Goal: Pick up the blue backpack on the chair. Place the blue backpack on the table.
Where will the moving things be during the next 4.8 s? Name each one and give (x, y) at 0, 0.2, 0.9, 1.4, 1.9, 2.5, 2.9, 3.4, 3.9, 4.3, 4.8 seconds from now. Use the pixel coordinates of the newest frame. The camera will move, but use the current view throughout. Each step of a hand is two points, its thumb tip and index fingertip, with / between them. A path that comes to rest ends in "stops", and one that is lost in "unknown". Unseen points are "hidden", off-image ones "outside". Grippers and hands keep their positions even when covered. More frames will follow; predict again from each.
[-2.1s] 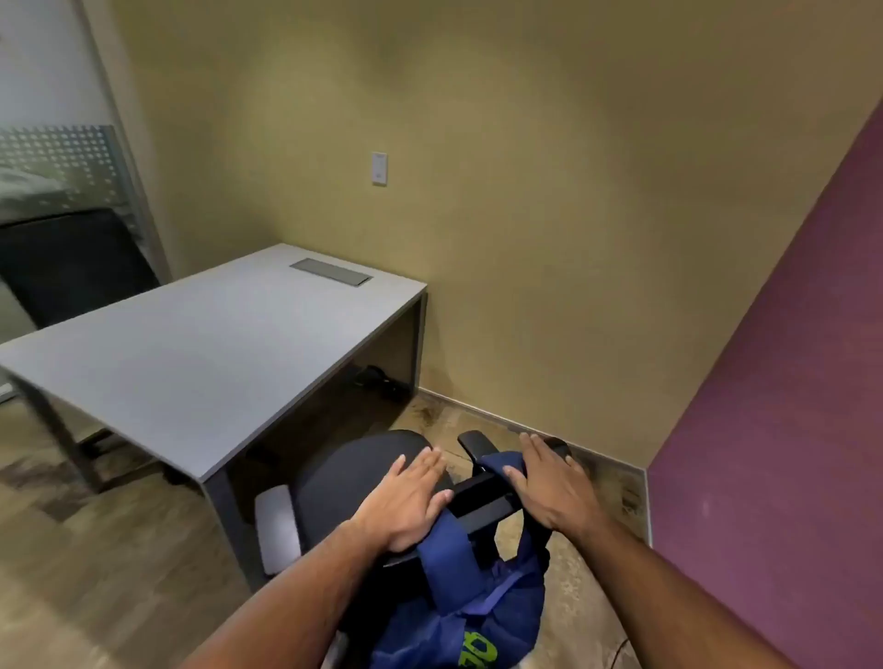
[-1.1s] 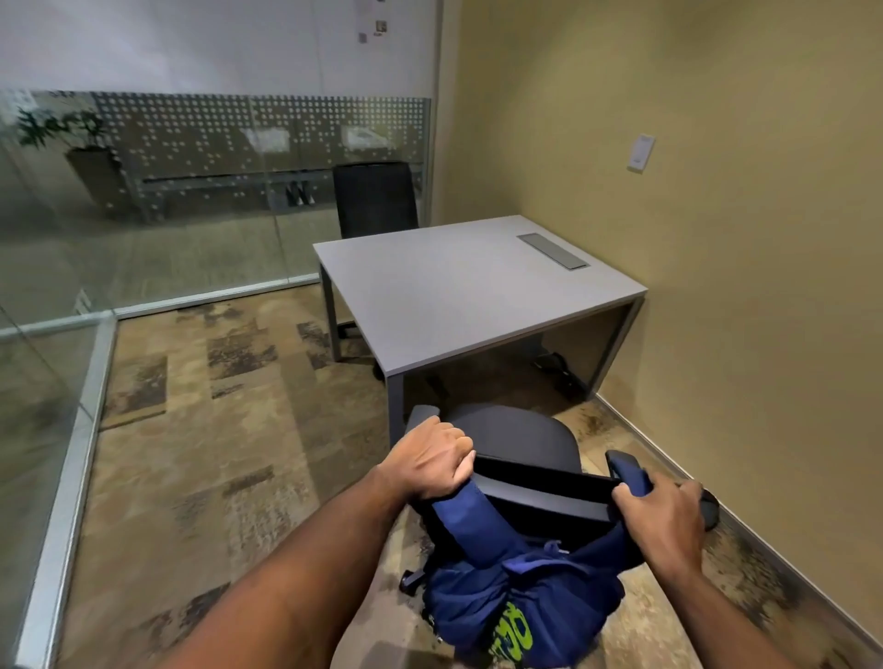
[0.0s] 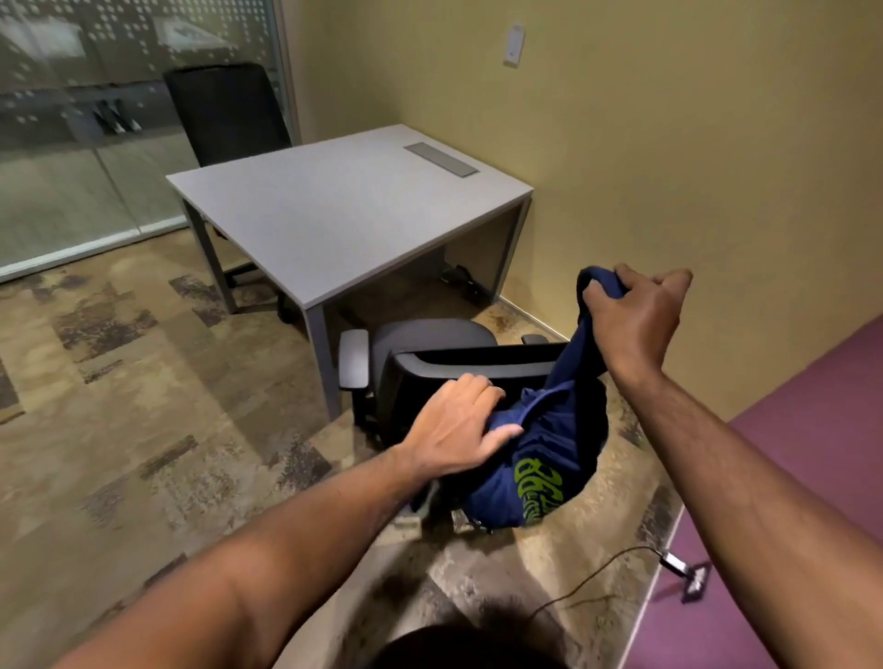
blue backpack with green lettering: (541, 455) (548, 439) (564, 478) (667, 464) (753, 375) (707, 316) (687, 289) (681, 264) (668, 235) (633, 221) (591, 184)
left hand: (516, 424)/(493, 397) (525, 450)/(497, 395) (607, 347)/(601, 349) (737, 329)/(733, 329) (775, 261)/(774, 261) (726, 212)/(730, 214) (696, 199)/(698, 202) (676, 178)/(674, 183) (653, 164)/(654, 167) (614, 149)/(616, 154) (570, 123)/(572, 127)
right hand: (597, 280)/(625, 267) (625, 267)/(645, 256) (679, 339)/(666, 332) (798, 384)/(796, 381) (867, 302)/(865, 305) (821, 245)/(815, 247) (782, 227)/(774, 226) (756, 195)/(745, 195) (723, 171)/(714, 171) (674, 155)/(668, 156) (624, 124)/(618, 126)

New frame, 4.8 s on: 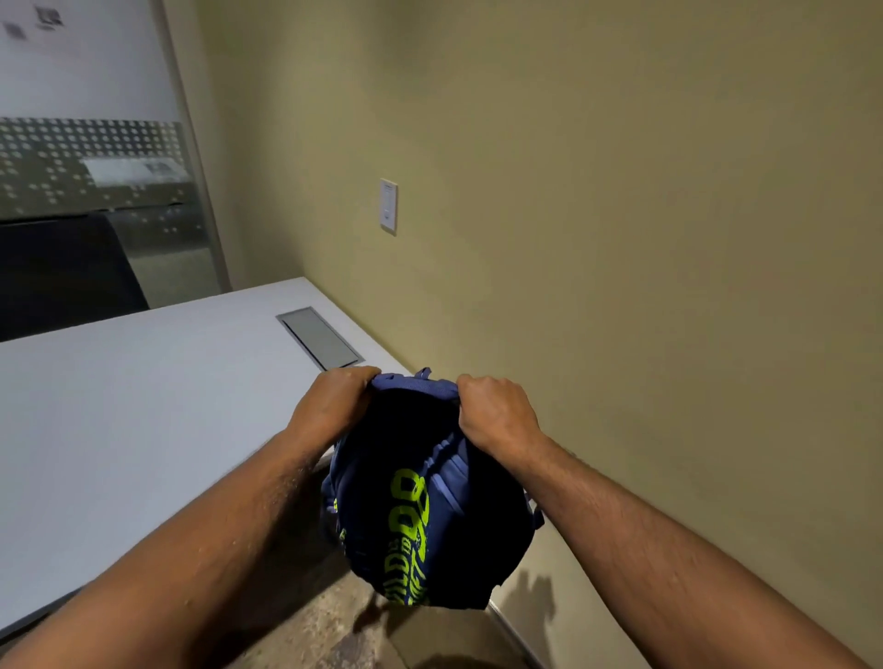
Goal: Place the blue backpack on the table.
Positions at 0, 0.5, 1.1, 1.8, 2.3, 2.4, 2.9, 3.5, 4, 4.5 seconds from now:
blue backpack with green lettering: (428, 497) (414, 392) (355, 321) (361, 324) (361, 327) (362, 326) (358, 312) stops
left hand: (369, 382)/(380, 386) (360, 270)/(366, 264) (327, 205)/(333, 202) (357, 219)/(361, 217) (369, 229)/(360, 215) (367, 231)/(357, 216) (359, 250)/(349, 233) (389, 311)/(376, 286) (404, 326)/(386, 301) (377, 398)/(362, 365)
right hand: (479, 395)/(469, 396) (441, 263)/(437, 266) (389, 210)/(389, 215) (395, 230)/(398, 223) (387, 242)/(392, 224) (385, 245)/(392, 226) (398, 273)/(406, 252) (432, 306)/(433, 286) (447, 321)/(452, 295) (434, 401)/(449, 365)

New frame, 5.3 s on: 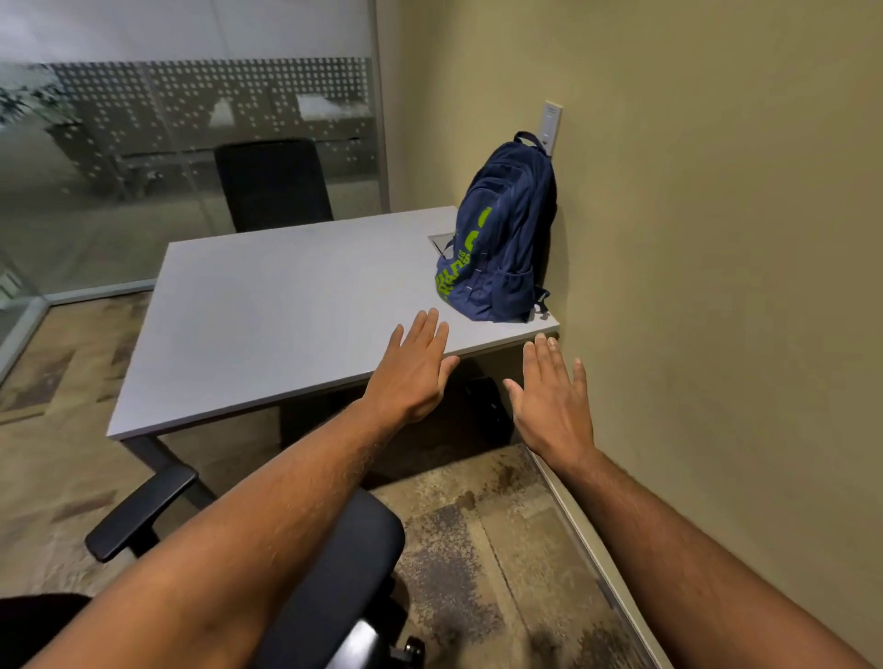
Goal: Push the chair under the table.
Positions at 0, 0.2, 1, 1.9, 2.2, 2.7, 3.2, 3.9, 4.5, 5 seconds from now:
black office chair with armrests: (317, 600) (317, 600) (317, 600) (317, 600) (317, 600) (317, 600) outside (166, 619) (244, 543) (309, 471)
left hand: (452, 354)/(442, 319) (425, 350)/(414, 313) (271, 377)/(262, 335) outside outside outside outside outside (46, 555)/(91, 511) (179, 445)/(195, 424)
right hand: (513, 378)/(536, 344) (498, 369)/(523, 334) (348, 391)/(371, 355) outside/(52, 615) outside/(11, 639) outside outside outside (103, 596)/(182, 548) (246, 455)/(291, 423)

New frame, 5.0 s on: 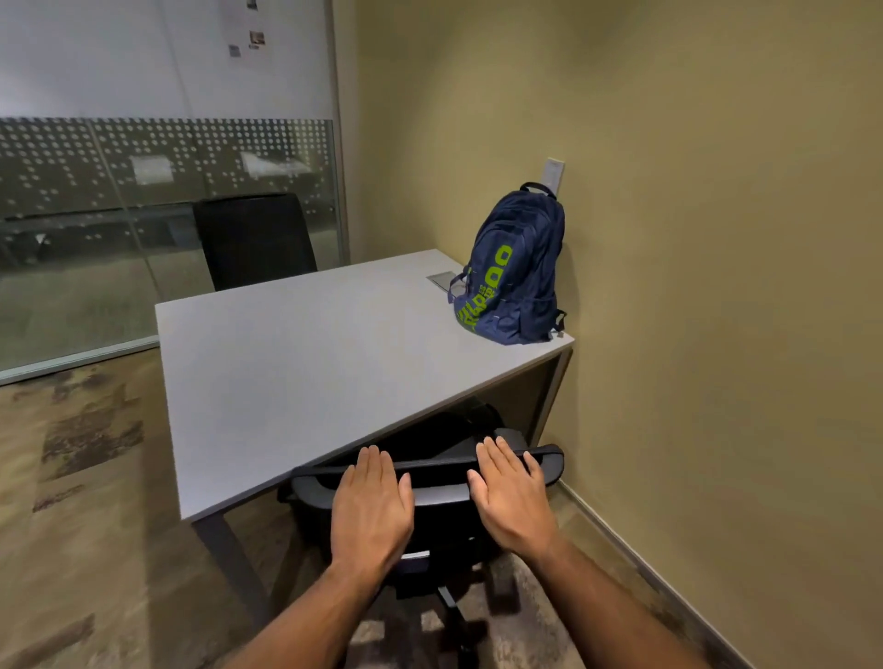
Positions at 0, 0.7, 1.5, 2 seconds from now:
black office chair with armrests: (435, 503) (447, 466) (425, 449) (418, 453)
left hand: (404, 475)/(382, 460) (436, 386)/(411, 383) (450, 366)/(428, 362) (446, 350)/(422, 344)
right hand: (476, 470)/(481, 440) (483, 367)/(483, 353) (490, 348)/(477, 342) (488, 342)/(475, 334)

